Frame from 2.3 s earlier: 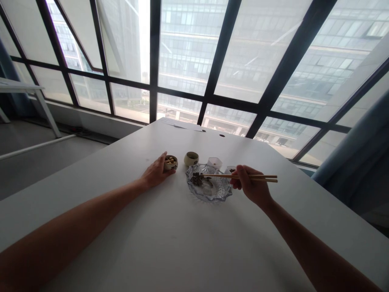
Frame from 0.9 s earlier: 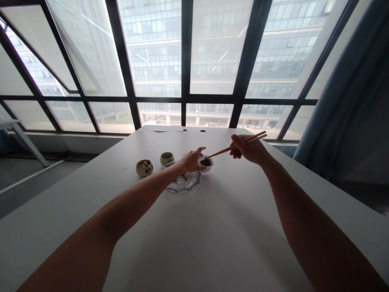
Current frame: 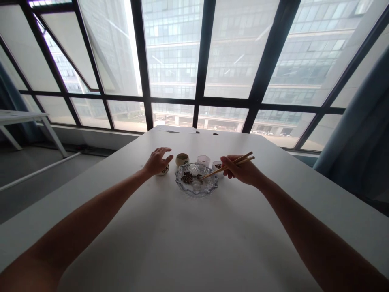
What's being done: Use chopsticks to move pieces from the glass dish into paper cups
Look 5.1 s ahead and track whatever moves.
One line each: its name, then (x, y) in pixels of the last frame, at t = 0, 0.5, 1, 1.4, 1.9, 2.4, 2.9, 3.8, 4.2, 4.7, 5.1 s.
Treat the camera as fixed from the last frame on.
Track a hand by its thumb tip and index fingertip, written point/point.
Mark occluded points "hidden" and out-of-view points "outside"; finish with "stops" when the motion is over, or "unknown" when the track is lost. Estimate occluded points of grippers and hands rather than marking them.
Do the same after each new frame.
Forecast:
wooden chopsticks: (228, 166) (229, 164) (242, 156) (225, 167) (220, 170) (226, 164) (258, 151) (255, 151) (235, 160) (214, 170) (214, 172)
small dark piece: hidden hidden hidden hidden hidden (197, 171) (226, 158) hidden hidden hidden hidden
left hand: (172, 156)/(172, 151) (166, 170)/(161, 158) (166, 171)/(160, 157) (166, 171)/(159, 157) (166, 171)/(160, 158) (167, 169)/(160, 155) (221, 169)/(217, 153) (225, 170)/(222, 154) (188, 154)/(187, 149) (168, 163)/(165, 157) (168, 164)/(166, 157)
right hand: (220, 157)/(224, 170) (223, 154)/(226, 166) (233, 147)/(238, 158) (217, 159)/(221, 169) (213, 167)/(219, 175) (221, 155)/(223, 166) (248, 141)/(251, 154) (250, 143)/(251, 155) (230, 152)/(229, 163) (210, 163)/(211, 172) (209, 166)/(211, 176)

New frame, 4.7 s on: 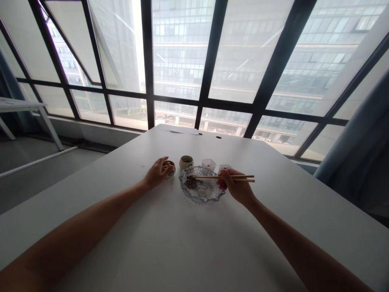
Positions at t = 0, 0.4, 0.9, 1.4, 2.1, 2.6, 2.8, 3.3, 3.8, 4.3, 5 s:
wooden chopsticks: (224, 178) (224, 179) (222, 184) (222, 183) (222, 182) (223, 182) (225, 181) (231, 173) (224, 170) (217, 167) (229, 167)
left hand: (172, 166)/(169, 158) (173, 167)/(169, 159) (173, 167)/(169, 159) (172, 167)/(169, 159) (172, 167)/(169, 159) (172, 167)/(170, 159) (173, 166)/(170, 157) (183, 169)/(190, 152) (184, 168)/(190, 159) (186, 168)/(190, 160) (186, 168)/(190, 156)
right hand: (220, 170)/(220, 179) (219, 173)/(219, 182) (216, 179)/(217, 187) (216, 177)/(218, 188) (217, 176)/(217, 187) (216, 176)/(217, 185) (221, 172)/(219, 181) (234, 164)/(227, 172) unknown

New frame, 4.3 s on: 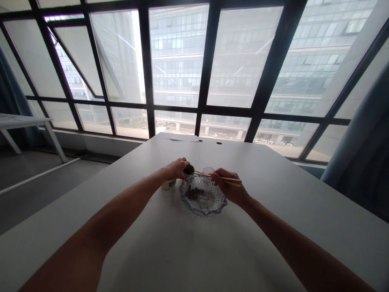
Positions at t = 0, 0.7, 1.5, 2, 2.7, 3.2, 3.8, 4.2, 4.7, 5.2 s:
wooden chopsticks: (217, 178) (229, 177) (231, 184) (230, 184) (255, 172) (228, 187) (253, 174) (254, 173) (225, 188) (225, 188)
left hand: (186, 178)/(190, 170) (187, 178)/(191, 165) (171, 186)/(164, 170) stops
right hand: (212, 175)/(212, 181) (223, 167)/(220, 178) (225, 173)/(225, 185) (226, 173)/(226, 183) (245, 162)/(246, 173) (221, 179)/(223, 189) (245, 162)/(244, 174) (245, 161)/(246, 174) (220, 181)/(222, 190) (220, 182)/(222, 191)

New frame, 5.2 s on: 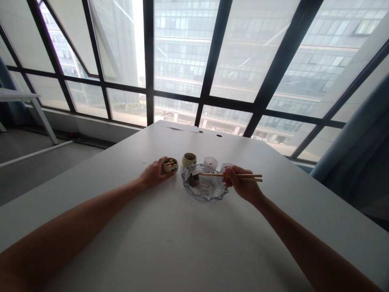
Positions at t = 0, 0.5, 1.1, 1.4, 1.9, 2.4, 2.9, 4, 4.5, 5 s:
wooden chopsticks: (230, 176) (229, 179) (238, 170) (239, 169) (218, 163) (227, 169) (225, 172) (243, 162) (221, 162) (231, 173)
small dark piece: hidden hidden (202, 164) (203, 156) hidden hidden hidden hidden hidden hidden
left hand: (173, 173)/(168, 158) (174, 173)/(168, 158) (186, 166)/(191, 150) (186, 166)/(195, 150) (187, 166)/(197, 147) (189, 166)/(193, 148) (174, 172)/(168, 156) (188, 166)/(192, 150) (189, 166)/(195, 149) (188, 165)/(189, 150)
right hand: (225, 170)/(225, 179) (222, 175)/(223, 184) (238, 160)/(232, 169) (239, 160)/(231, 168) (212, 160)/(212, 166) (225, 158)/(221, 171) (223, 162)/(219, 174) (248, 152)/(237, 162) (217, 157)/(216, 166) (228, 162)/(225, 176)

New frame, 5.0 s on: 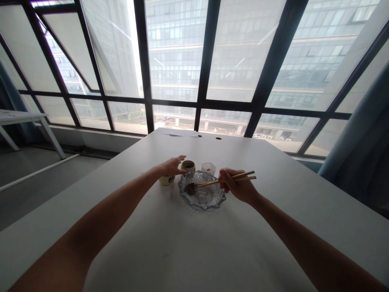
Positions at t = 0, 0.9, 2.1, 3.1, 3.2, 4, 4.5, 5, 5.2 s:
wooden chopsticks: (225, 180) (260, 166) (224, 186) (226, 170) (216, 166) (219, 184) (223, 183) (243, 182) (237, 185)
left hand: (185, 173)/(186, 157) (171, 183)/(166, 168) (171, 183)/(166, 168) (170, 183)/(167, 168) (170, 183)/(167, 168) (170, 183)/(167, 168) (171, 183)/(166, 168) (194, 168)/(194, 159) (211, 169)/(212, 163)
right hand: (220, 170)/(220, 183) (252, 155)/(249, 166) (217, 178)/(217, 188) (221, 164)/(218, 171) (213, 162)/(213, 170) (211, 178)/(214, 188) (220, 174)/(219, 184) (240, 172)/(237, 184) (233, 178)/(232, 190)

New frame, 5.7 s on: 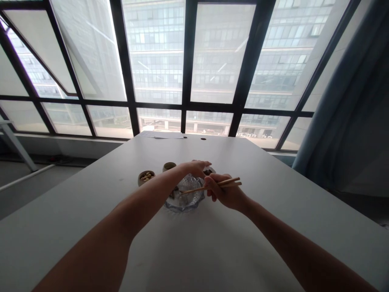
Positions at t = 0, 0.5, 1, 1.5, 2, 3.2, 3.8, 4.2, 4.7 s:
wooden chopsticks: (211, 186) (254, 162) (243, 162) (203, 179) (199, 179) (203, 182) (202, 182) (203, 180) (205, 179)
left hand: (206, 181)/(211, 166) (206, 180)/(211, 159) (206, 182)/(209, 162) (154, 173)/(151, 163) (148, 179)/(148, 170) (168, 175)/(177, 156) (168, 175)/(176, 157) stops
right hand: (205, 179)/(208, 191) (244, 152)/(240, 165) (239, 153)/(235, 164) (197, 171)/(199, 183) (192, 173)/(195, 182) (196, 176)/(199, 188) (195, 176)/(199, 188) (197, 173)/(199, 184) (198, 173)/(200, 183)

